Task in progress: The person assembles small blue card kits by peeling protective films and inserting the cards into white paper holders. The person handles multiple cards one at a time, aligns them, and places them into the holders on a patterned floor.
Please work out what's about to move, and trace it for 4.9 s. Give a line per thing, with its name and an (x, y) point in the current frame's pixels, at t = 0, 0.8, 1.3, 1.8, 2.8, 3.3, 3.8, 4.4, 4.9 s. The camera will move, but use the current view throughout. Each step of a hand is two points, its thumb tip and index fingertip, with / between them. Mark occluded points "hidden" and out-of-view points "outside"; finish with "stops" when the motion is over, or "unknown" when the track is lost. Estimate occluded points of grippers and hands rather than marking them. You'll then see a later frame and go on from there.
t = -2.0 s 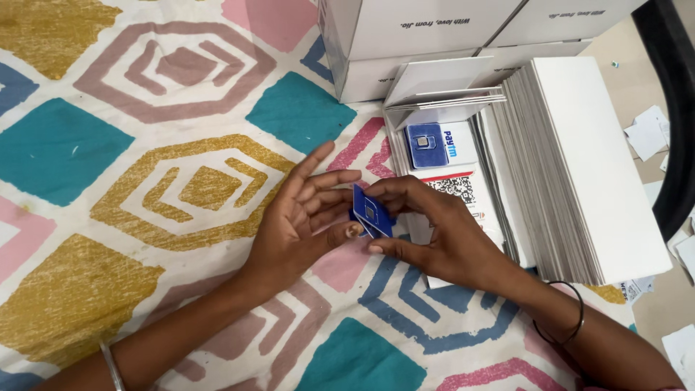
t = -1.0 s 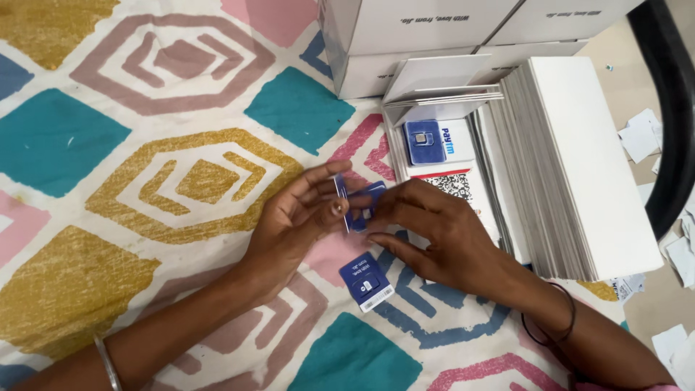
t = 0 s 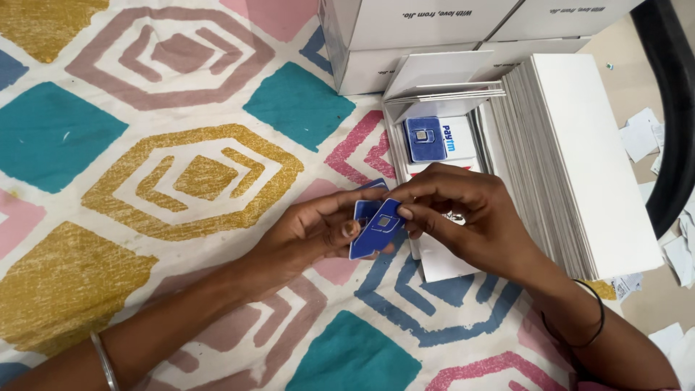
blue SIM card: (378, 229) (400, 223) (377, 250) (372, 242) (446, 127) (425, 130) stops
blue SIM card: (366, 217) (366, 236) hidden hidden hidden hidden hidden hidden hidden
left hand: (353, 228)/(379, 195) (358, 228)/(389, 204) (366, 248)/(387, 217) (360, 233)/(381, 198) (392, 162)/(404, 132) (408, 181)/(410, 139) (408, 182)/(411, 142) (407, 185)/(410, 145) (408, 185)/(412, 154)
right hand: (406, 214)/(392, 197) (427, 204)/(418, 195) (385, 228)/(378, 211) (372, 280)/(361, 206) (464, 150)/(463, 141) (445, 171)/(435, 147) (440, 172)/(431, 147) (437, 162)/(436, 134) (438, 161)/(443, 116)

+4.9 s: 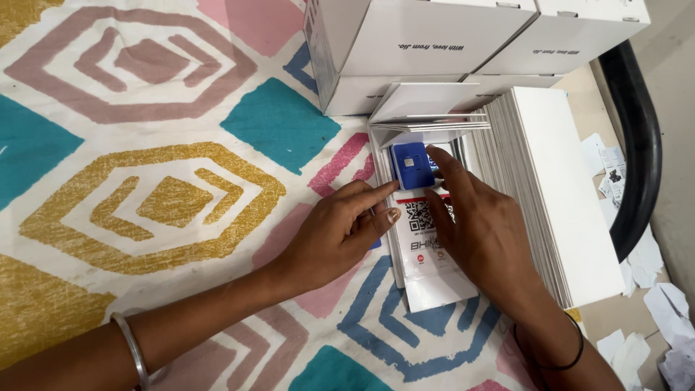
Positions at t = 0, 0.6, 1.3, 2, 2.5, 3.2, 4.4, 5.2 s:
blue SIM card: hidden hidden hidden (351, 240) (349, 250) (361, 236) (328, 226) (378, 246)
blue SIM card: hidden hidden hidden hidden hidden hidden (366, 282) (385, 245)
left hand: (395, 217)/(398, 183) (395, 218)/(399, 183) (394, 223)/(399, 184) (353, 172)/(374, 171) (315, 212)/(339, 207) (365, 286)/(352, 192) (348, 262)/(329, 177) (381, 276)/(387, 208)
right hand: (425, 193)/(431, 148) (429, 194)/(430, 150) (443, 198)/(432, 147) (351, 273)/(350, 213) (365, 272)/(343, 227) (366, 252)/(367, 214) (380, 314)/(364, 263) (380, 275)/(378, 239)

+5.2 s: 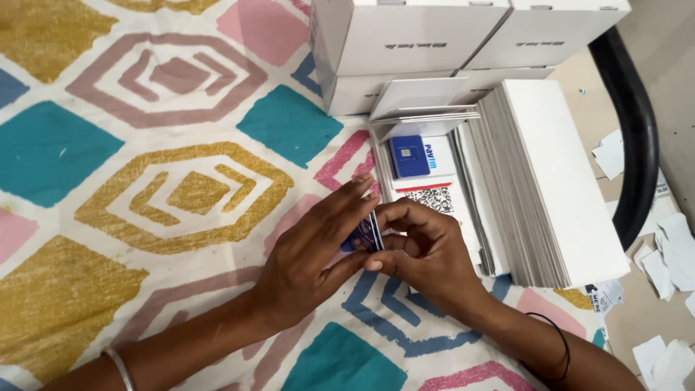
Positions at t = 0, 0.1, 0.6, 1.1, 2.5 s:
blue SIM card: (376, 230) (378, 226) (451, 161) (415, 157) (418, 161)
left hand: (374, 260)/(372, 193) (381, 260)/(382, 192) (426, 211)/(425, 133) (395, 201)/(399, 144) (379, 191)/(396, 150)
right hand: (373, 259)/(371, 227) (385, 245)/(376, 225) (444, 192)/(462, 147) (400, 174)/(422, 157) (406, 177)/(431, 166)

